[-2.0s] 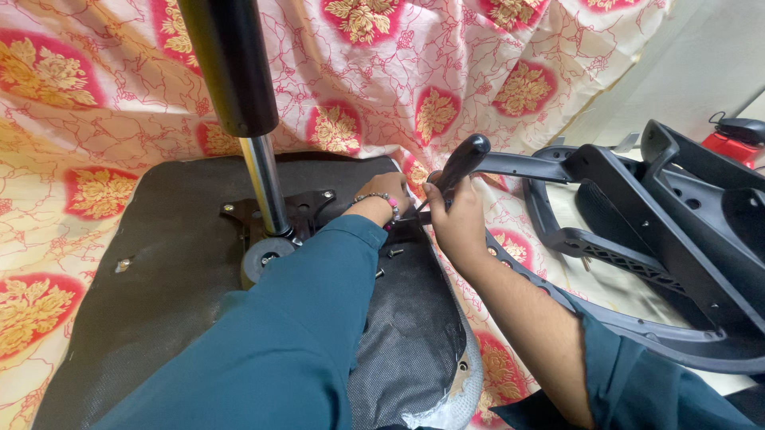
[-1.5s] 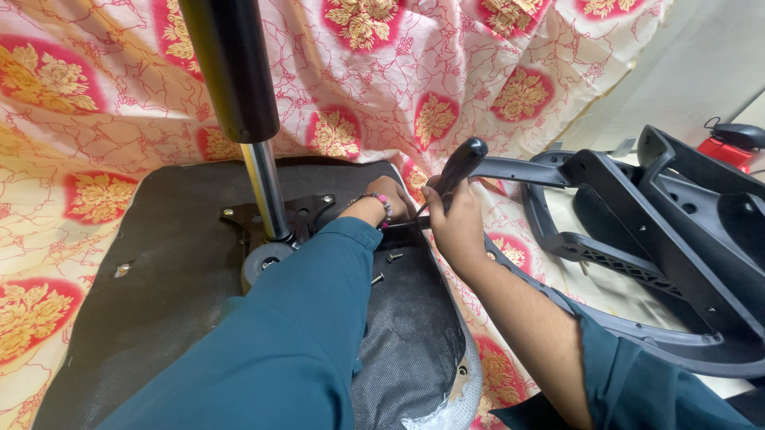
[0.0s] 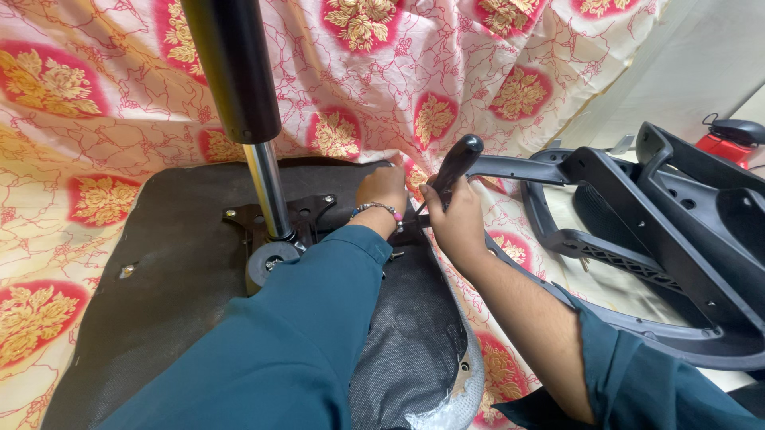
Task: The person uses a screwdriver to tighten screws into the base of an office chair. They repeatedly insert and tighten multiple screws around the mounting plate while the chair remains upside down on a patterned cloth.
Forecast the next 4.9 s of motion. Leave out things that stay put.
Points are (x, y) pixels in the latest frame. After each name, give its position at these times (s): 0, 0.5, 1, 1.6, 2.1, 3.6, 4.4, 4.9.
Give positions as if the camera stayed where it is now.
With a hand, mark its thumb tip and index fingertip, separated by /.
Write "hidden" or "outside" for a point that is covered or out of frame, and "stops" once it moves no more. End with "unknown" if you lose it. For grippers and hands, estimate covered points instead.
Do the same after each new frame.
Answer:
black-handled screwdriver: (448, 173) (459, 199) (520, 224) (507, 258) (490, 285) (54, 415) outside outside
dark metal screw: hidden (396, 188) (395, 217) (389, 252) (381, 290) (287, 305) stops
left hand: (403, 191)/(397, 184) (396, 189)/(391, 179) (396, 219)/(392, 211) (398, 264)/(400, 255) (366, 298)/(368, 287) outside outside outside
right hand: (424, 188)/(435, 185) (429, 194)/(445, 189) (488, 206)/(500, 206) (476, 245)/(484, 245) (452, 280)/(472, 270) outside/(36, 424) outside outside

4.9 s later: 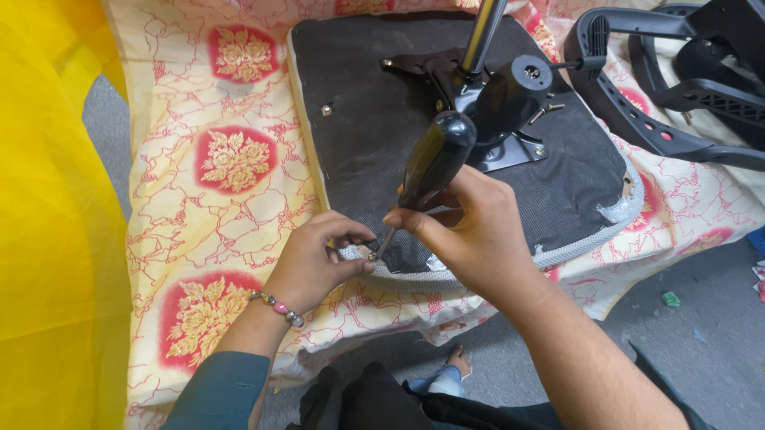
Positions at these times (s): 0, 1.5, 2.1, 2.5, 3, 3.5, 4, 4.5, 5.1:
black-handled screwdriver: (424, 179) (414, 164) (417, 167) (434, 165) (403, 173) (377, 191) (407, 182) stops
left hand: (373, 270)/(374, 240) (372, 263)/(373, 241) (373, 259)/(372, 242) (373, 259)/(371, 242) (374, 253)/(374, 233) (376, 251)/(372, 235) (390, 250)/(370, 240) (378, 258)/(373, 237) (377, 258)/(372, 231)
right hand: (395, 218)/(407, 194) (399, 206)/(392, 177) (401, 206)/(397, 180) (410, 200)/(410, 176) (388, 214)/(386, 190) (374, 228)/(374, 200) (376, 211)/(384, 202) (377, 219)/(384, 201) (380, 214)/(384, 191)

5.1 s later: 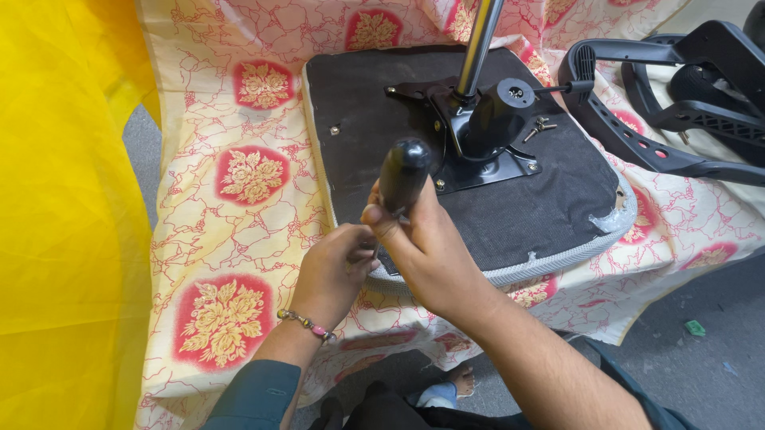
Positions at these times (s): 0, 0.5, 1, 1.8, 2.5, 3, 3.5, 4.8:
black-handled screwdriver: (399, 191) (408, 194) (381, 196) (395, 205) (405, 183) (383, 183) (374, 177) (349, 181)
left hand: (377, 263)/(372, 237) (377, 261)/(376, 241) (378, 267)/(376, 256) (379, 278)/(370, 261) (365, 281)/(367, 266) (365, 273)/(361, 261) (364, 271)/(366, 264) (378, 257)/(376, 244)
right hand: (374, 214)/(379, 194) (382, 212)/(392, 171) (377, 213)/(393, 149) (379, 233)/(389, 186) (389, 193)/(407, 136) (366, 197)/(401, 129) (379, 175)/(375, 127) (359, 159)/(350, 135)

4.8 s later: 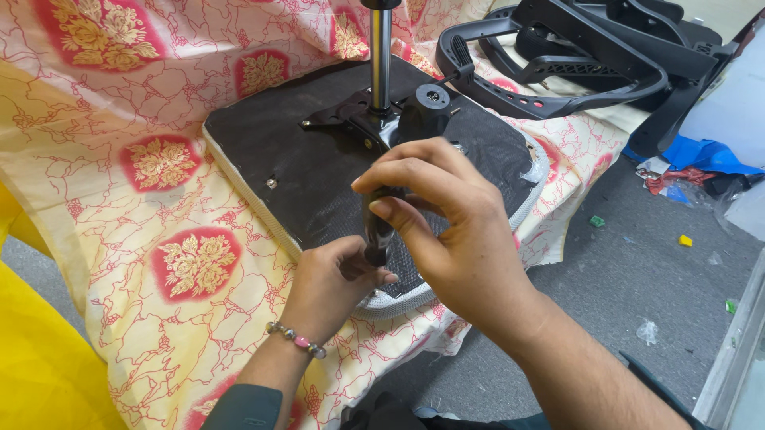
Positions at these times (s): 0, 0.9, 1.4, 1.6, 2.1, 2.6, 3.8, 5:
black-handled screwdriver: (379, 225) (397, 220) (419, 224) (411, 225) (471, 194) (452, 226) (410, 242) (407, 242)
left hand: (387, 280)/(379, 268) (387, 298)/(376, 288) (379, 296)/(374, 289) (374, 293)/(369, 291) (374, 293)/(368, 286) (381, 289)/(373, 285) (390, 288)/(378, 283) (396, 289)/(370, 290)
right hand: (380, 201)/(363, 182) (372, 247)/(384, 170) (384, 234)/(417, 181) (381, 241)/(407, 187) (463, 178)/(507, 145) (486, 205)/(498, 216) (436, 250)/(460, 245) (432, 263)/(461, 246)

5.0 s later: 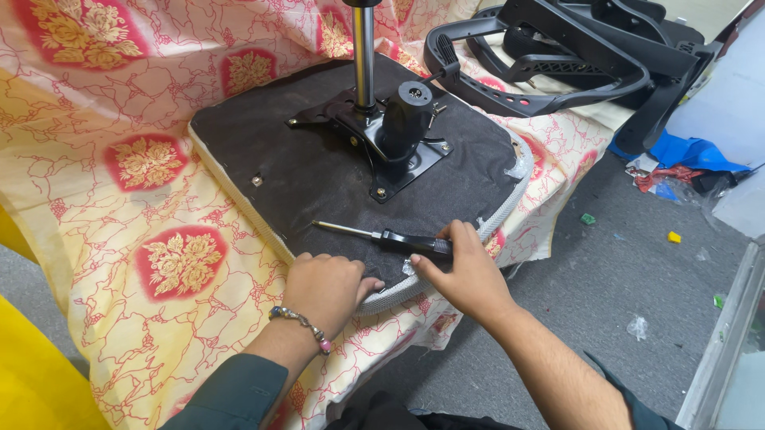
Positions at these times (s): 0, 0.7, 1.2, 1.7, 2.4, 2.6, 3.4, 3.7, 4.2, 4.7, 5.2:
black-handled screwdriver: (390, 239) (389, 238) (387, 238) (390, 235) (378, 225) (412, 198) (389, 208) (384, 217) (358, 217) (369, 211) (370, 204)
metal screw: hidden hidden hidden hidden hidden hidden (360, 282) (358, 287) (360, 291) (363, 298) (365, 296)
left hand: (378, 285)/(353, 287) (370, 285)/(358, 281) (350, 289)/(364, 274) (369, 286)/(354, 283) (364, 290)/(352, 283) (368, 289)/(362, 280) (364, 289)/(356, 281) (366, 289)/(353, 284) (364, 297)/(362, 287) (378, 302)/(359, 291) (369, 303)/(369, 290)
right hand: (414, 259)/(443, 243) (415, 262)/(442, 245) (419, 259)/(440, 241) (415, 259)/(436, 239) (406, 240)/(418, 221) (430, 194)/(444, 168) (385, 201)/(398, 167) (376, 206)/(395, 167) (353, 209)/(355, 178) (345, 205)/(358, 184) (361, 209)/(356, 192)

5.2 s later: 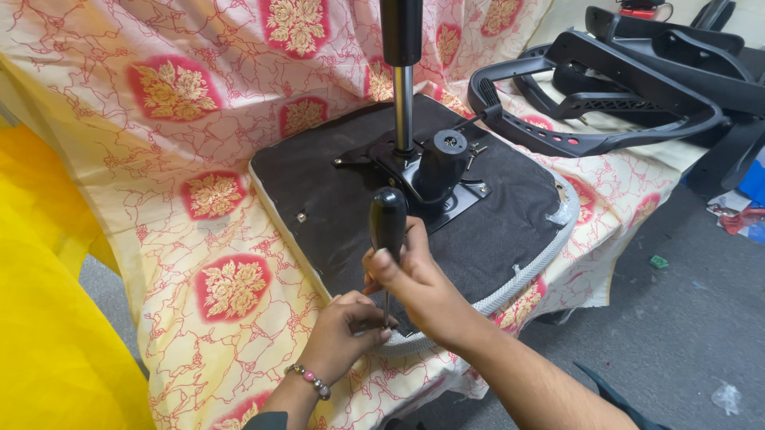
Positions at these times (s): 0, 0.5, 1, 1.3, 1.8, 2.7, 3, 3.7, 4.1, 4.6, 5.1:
black-handled screwdriver: (387, 245) (394, 241) (382, 244) (376, 247) (381, 244) (370, 261) (385, 240) (376, 240) (379, 237) (397, 238) (408, 240)
right hand: (377, 251)/(378, 231) (378, 252)/(381, 237) (382, 259)/(372, 249) (400, 248)/(366, 250) (402, 246)/(361, 266) (390, 253)/(354, 278) (390, 253)/(368, 268) (396, 241)/(362, 269) (396, 248)/(362, 256) (407, 252)/(373, 251) (426, 242)/(384, 260)

